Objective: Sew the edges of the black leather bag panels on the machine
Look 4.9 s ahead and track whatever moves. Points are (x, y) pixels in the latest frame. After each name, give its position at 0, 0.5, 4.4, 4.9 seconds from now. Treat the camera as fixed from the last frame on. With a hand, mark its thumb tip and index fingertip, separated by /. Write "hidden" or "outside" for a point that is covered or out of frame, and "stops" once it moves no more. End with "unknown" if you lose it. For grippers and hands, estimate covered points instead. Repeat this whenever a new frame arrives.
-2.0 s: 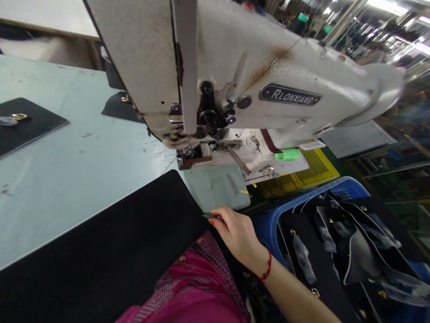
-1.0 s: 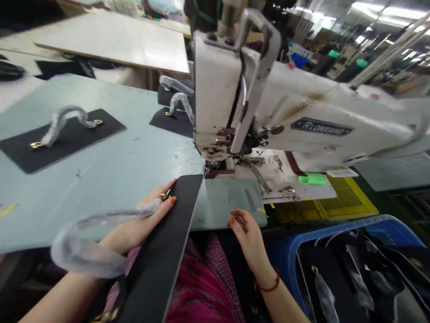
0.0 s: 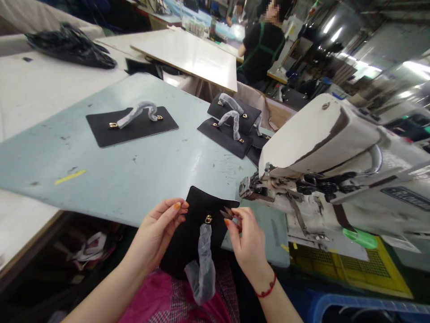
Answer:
black leather panel with wrapped handle: (200, 240) (201, 236) (225, 167) (225, 167)
pink thread snips: (232, 217) (215, 198) (263, 233) (263, 233)
left hand: (181, 204)/(182, 201) (187, 217)/(189, 208) unknown
right hand: (230, 221)/(229, 212) (214, 202)/(214, 197) (215, 215)/(214, 207) (213, 216)/(209, 211)

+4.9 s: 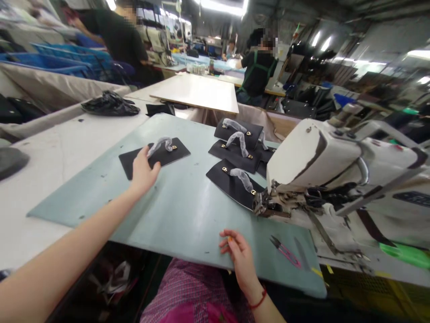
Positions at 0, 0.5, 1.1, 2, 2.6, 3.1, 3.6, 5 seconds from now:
black leather panel with wrapped handle: (156, 156) (169, 194) (207, 257) (232, 203) (241, 197) (244, 198) (243, 197) (240, 181)
left hand: (161, 164)/(150, 149) (172, 192)/(168, 193) (203, 239)/(200, 242) (238, 221)/(233, 220) (250, 194)/(244, 190) (251, 194)/(245, 194) (250, 200)/(245, 200) (250, 203)/(245, 211)
right hand: (229, 237)/(225, 232) (225, 236)/(220, 235) (249, 274)/(229, 282) (258, 234)/(247, 254) (264, 208)/(248, 218) (264, 207)/(248, 218) (262, 210)/(250, 223) (257, 205)/(249, 221)

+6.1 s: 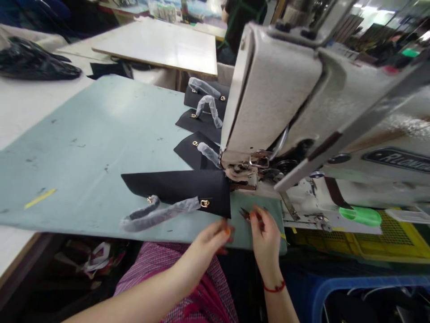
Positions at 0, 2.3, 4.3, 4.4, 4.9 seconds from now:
black leather panel with wrapped handle: (180, 191) (177, 191) (170, 191) (169, 191) (174, 194)
left hand: (229, 232)/(235, 231) (176, 254)/(189, 235) (196, 189)/(199, 179) stops
right hand: (253, 215)/(251, 208) (231, 200)/(224, 211) (224, 208)/(217, 219) stops

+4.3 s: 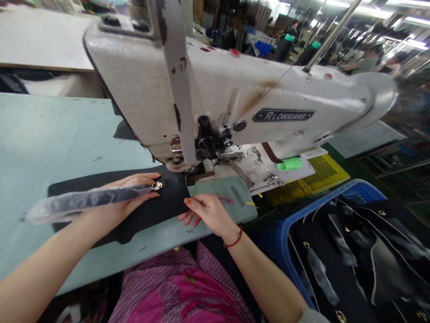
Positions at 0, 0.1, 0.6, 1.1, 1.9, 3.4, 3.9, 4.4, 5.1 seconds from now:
black leather panel with wrapped handle: (121, 206) (121, 206) (129, 208) (115, 201) (115, 201) (136, 194) (137, 196) (135, 199) (130, 191)
left hand: (153, 194)/(155, 183) (151, 192)/(156, 180) (151, 191)/(154, 182) (154, 198)/(155, 181) (157, 190)/(156, 184) (178, 186)/(171, 206) (180, 188)/(177, 199) (181, 186)/(175, 203) (179, 176)/(175, 190)
right hand: (185, 199)/(185, 212) (184, 199)/(184, 211) (184, 199)/(184, 214) (184, 203)/(190, 220) (185, 197)/(195, 211) (184, 182)/(186, 196) (183, 184)/(187, 196) (196, 203)/(194, 211) (197, 211)/(195, 217)

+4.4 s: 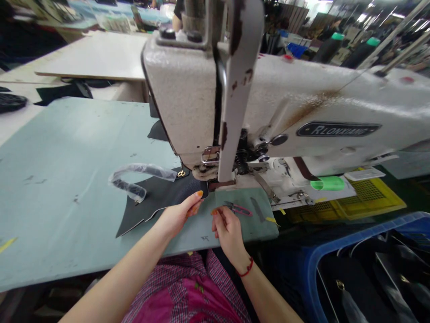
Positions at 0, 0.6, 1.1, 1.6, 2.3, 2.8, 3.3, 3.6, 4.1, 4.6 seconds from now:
black leather panel with wrapped handle: (160, 199) (156, 191) (150, 194) (157, 212) (158, 224) (157, 236) (199, 248) (198, 232) (198, 250) (196, 256)
left hand: (202, 192)/(194, 209) (201, 181)/(196, 195) (200, 179)/(195, 190) (200, 178)/(202, 188) (191, 173)/(192, 160) (192, 161)/(192, 154) (203, 181)/(204, 172) (175, 191)/(176, 176) (194, 212)/(197, 210) unknown
right hand: (214, 211)/(212, 218) (214, 218)/(211, 225) (214, 220)/(212, 225) (215, 219)/(213, 224) (190, 185)/(182, 190) (190, 188)/(192, 207) (199, 190)/(205, 205) (203, 207)/(212, 221) (202, 230)/(203, 226) (206, 223)/(210, 238)

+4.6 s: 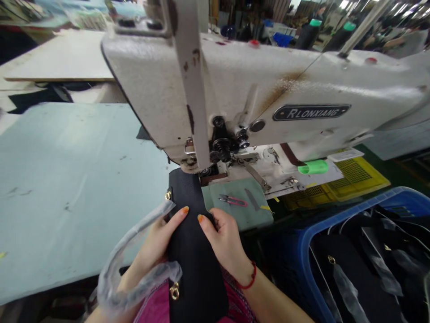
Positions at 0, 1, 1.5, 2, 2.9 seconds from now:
black leather panel with wrapped handle: (193, 247) (192, 229) (188, 212) (183, 205) (168, 201)
right hand: (201, 215)/(206, 229) (197, 196)/(205, 208) (194, 183)/(199, 196) (195, 178)/(202, 195) (196, 176)/(194, 191)

